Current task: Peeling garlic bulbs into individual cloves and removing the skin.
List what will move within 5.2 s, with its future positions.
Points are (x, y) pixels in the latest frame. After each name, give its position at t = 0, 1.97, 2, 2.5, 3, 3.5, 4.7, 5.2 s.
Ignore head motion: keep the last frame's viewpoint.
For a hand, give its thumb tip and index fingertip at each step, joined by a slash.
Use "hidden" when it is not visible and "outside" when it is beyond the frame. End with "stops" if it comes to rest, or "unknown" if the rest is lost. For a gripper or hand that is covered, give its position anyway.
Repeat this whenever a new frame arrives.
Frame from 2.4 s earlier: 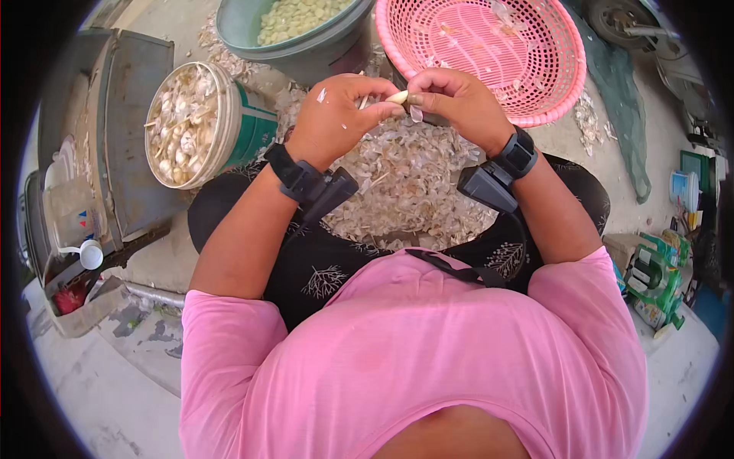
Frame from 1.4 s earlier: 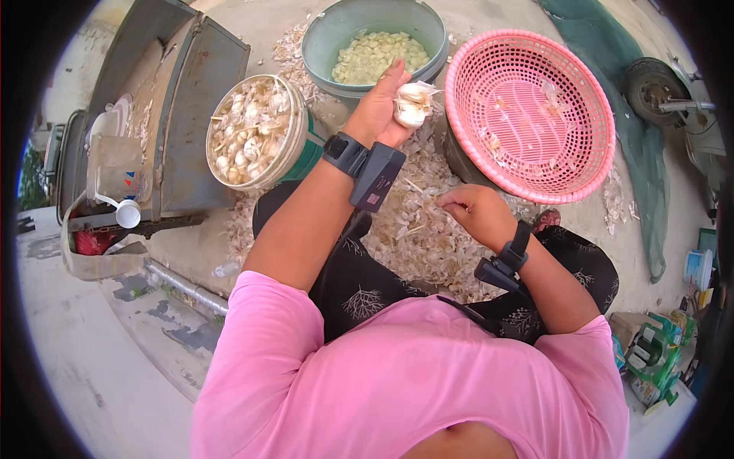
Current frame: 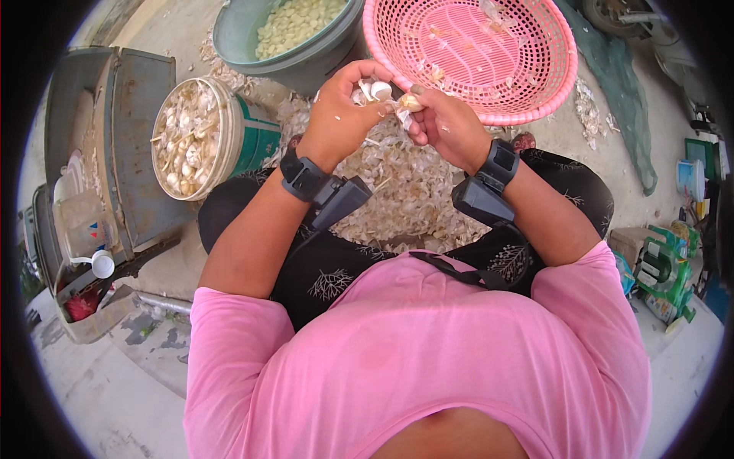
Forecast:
garlic bulb with stem: (374, 92) (367, 104) (367, 104) (372, 109) (365, 101) (366, 98) stops
garlic clove: (409, 102) (397, 100) (397, 100) (397, 106) (399, 102) (389, 95) (396, 90) (390, 84)
left hand: (389, 107)/(388, 81) (384, 110)/(382, 95) (385, 111)/(383, 97) (386, 116)/(385, 99) (390, 112)/(392, 100) (390, 104)/(387, 92) (394, 102)/(391, 89) (389, 93)/(380, 83)
right hand: (416, 92)/(401, 108) (402, 107)/(400, 112) (402, 107)/(400, 112) (398, 110)/(399, 118) (399, 116)/(399, 119) (404, 109)/(399, 101) (430, 79)/(423, 84) (413, 82)/(402, 84)

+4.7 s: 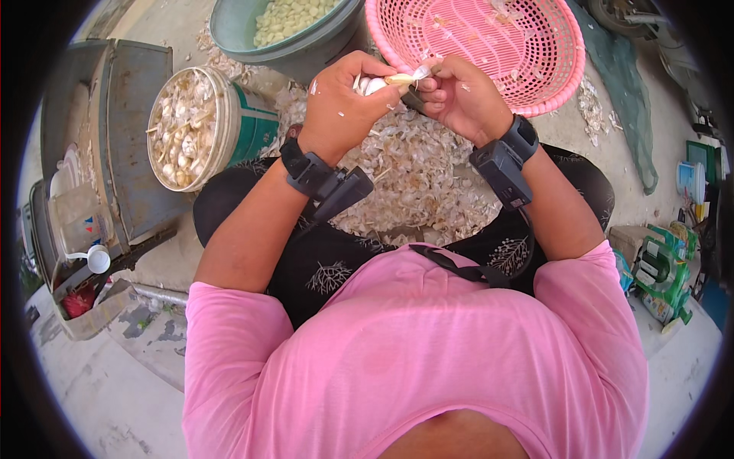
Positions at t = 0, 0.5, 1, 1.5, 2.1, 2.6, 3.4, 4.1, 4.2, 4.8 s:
garlic bulb with stem: (369, 86) (364, 83) (367, 84) (370, 79) (371, 87) (373, 88) (374, 89) (365, 100) (370, 103) (370, 109)
garlic clove: (399, 79) (392, 73) (401, 77) (406, 74) (393, 77) (398, 77) (394, 79) (389, 65) (397, 70) (398, 75)
left hand: (397, 92)/(394, 78) (392, 82)/(383, 71) (396, 85)/(391, 77) (406, 87)/(406, 65) (403, 93)/(400, 65) (399, 94)/(400, 66) (391, 88)/(393, 67) (374, 61)/(390, 60) (379, 65)/(395, 65) (390, 74)/(395, 70)
right hand: (434, 69)/(427, 73) (417, 71)/(405, 73) (420, 71)/(417, 78) (429, 68)/(420, 72) (425, 68)/(414, 74) (413, 76)/(411, 62) (411, 77)/(408, 86) (419, 79)/(418, 72) (417, 76)/(415, 68) (414, 79)/(418, 76)

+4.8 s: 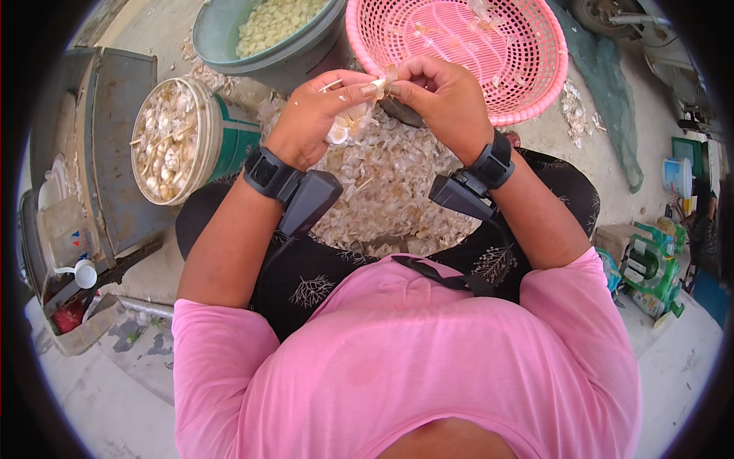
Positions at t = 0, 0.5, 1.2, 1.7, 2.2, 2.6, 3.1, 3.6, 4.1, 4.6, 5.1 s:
garlic bulb with stem: (349, 122) (342, 117) (340, 78) (376, 105) (371, 102) (324, 98) (358, 97) (362, 99) (357, 98) (331, 117) (339, 191)
garlic clove: hidden hidden hidden hidden (412, 89) (539, 40) hidden hidden hidden hidden hidden
left hand: (369, 85)/(374, 81) (358, 77)/(371, 76) (347, 69)/(342, 49) (384, 112)/(385, 76) (391, 116)/(383, 84) (361, 99)/(349, 82) (378, 105)/(365, 87) (378, 110)/(367, 92) (377, 108)/(363, 91) (352, 124)/(339, 110) (359, 201)/(352, 184)
right hand: (394, 89)/(397, 86) (393, 100)/(395, 96) (394, 132)/(395, 133) (377, 119)/(394, 112) (413, 71)/(401, 96) (596, 44)/(489, 33) unknown

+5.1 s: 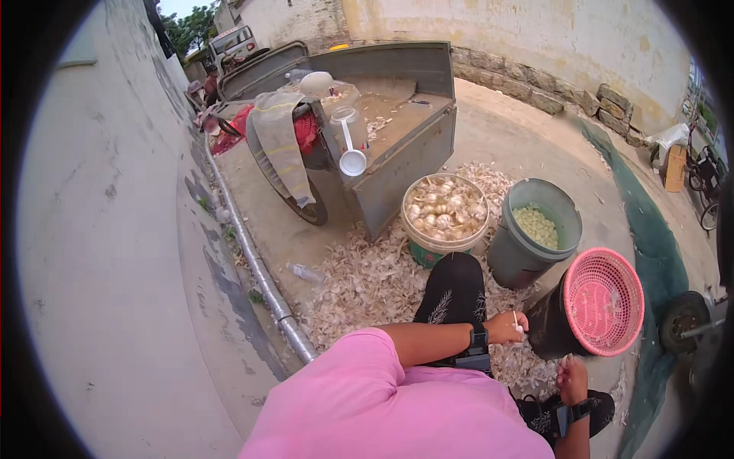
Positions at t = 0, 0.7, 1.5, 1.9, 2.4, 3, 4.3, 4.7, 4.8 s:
garlic bulb with stem: (518, 327) (530, 341) (531, 341) (534, 342) (537, 343) (532, 331) (539, 342) (539, 334) (539, 333)
left hand: (522, 338)/(526, 329) (526, 361)/(537, 346) (523, 351)/(521, 348) (524, 354)/(521, 349) (532, 356)/(530, 348) (532, 346)/(527, 338) (535, 356)/(533, 344) (540, 346)/(537, 340) (539, 345)/(537, 340)
right hand: (573, 355)/(565, 364) (535, 349)/(529, 347) (528, 350)/(526, 355) (528, 356)/(525, 358) (539, 354)/(537, 355) (540, 355)/(539, 354) (539, 350)/(538, 352) (546, 346)/(541, 349) (548, 346)/(543, 347)

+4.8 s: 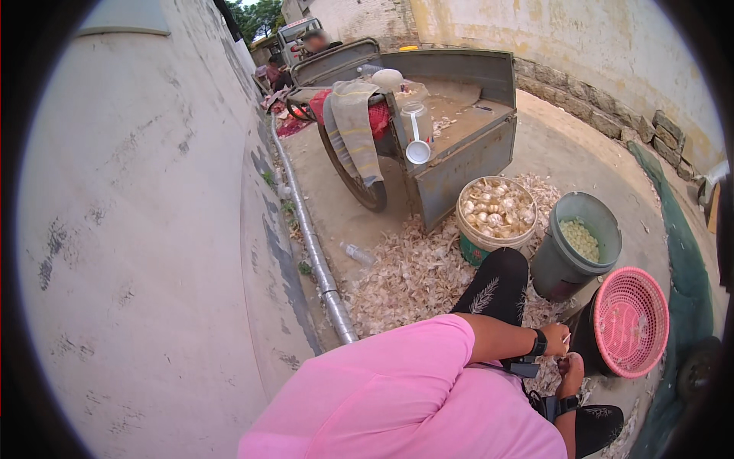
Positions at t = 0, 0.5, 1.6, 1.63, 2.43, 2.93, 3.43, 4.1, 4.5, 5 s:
garlic bulb with stem: (565, 339) (561, 346) (572, 354) (572, 353) (575, 348) (573, 350) (563, 350) (583, 254) (570, 309) (571, 352)
left hand: (564, 351)/(562, 346) (554, 352)/(554, 350) (570, 362)/(569, 354) (570, 361)/(569, 352) (574, 363)/(575, 357) (571, 363)/(564, 353) (558, 359)/(561, 351) (593, 262)/(588, 248) (568, 321)/(581, 302) (570, 362)/(579, 352)
right hand: (572, 355)/(567, 356) (561, 357)/(558, 357) (578, 354)/(571, 356) (579, 353)/(571, 355) (577, 355)/(576, 345) (575, 355)/(571, 352) (578, 356)/(576, 351) (554, 365)/(549, 365) (570, 352)/(562, 357) (577, 355)/(578, 356)

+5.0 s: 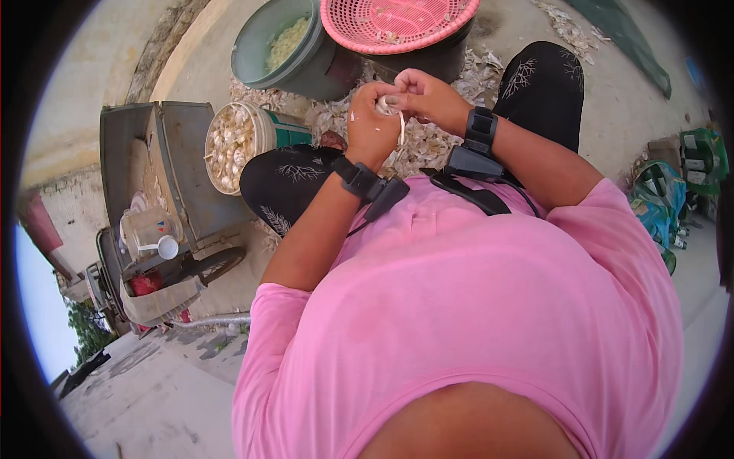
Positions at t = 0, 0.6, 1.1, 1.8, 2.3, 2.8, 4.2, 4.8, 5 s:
garlic bulb with stem: (387, 106) (380, 103) (357, 116) (371, 126) hidden hidden hidden hidden hidden
garlic clove: hidden (400, 85) (373, 41) hidden hidden hidden hidden hidden hidden
left hand: (403, 107)/(392, 92) (384, 92)/(377, 78) (362, 99)/(357, 88) (380, 112)/(377, 100) (384, 113)/(381, 102) (389, 115)/(387, 104) unknown
right hand: (392, 99)/(398, 94) (402, 79)/(391, 85) (378, 26)/(357, 58) unknown

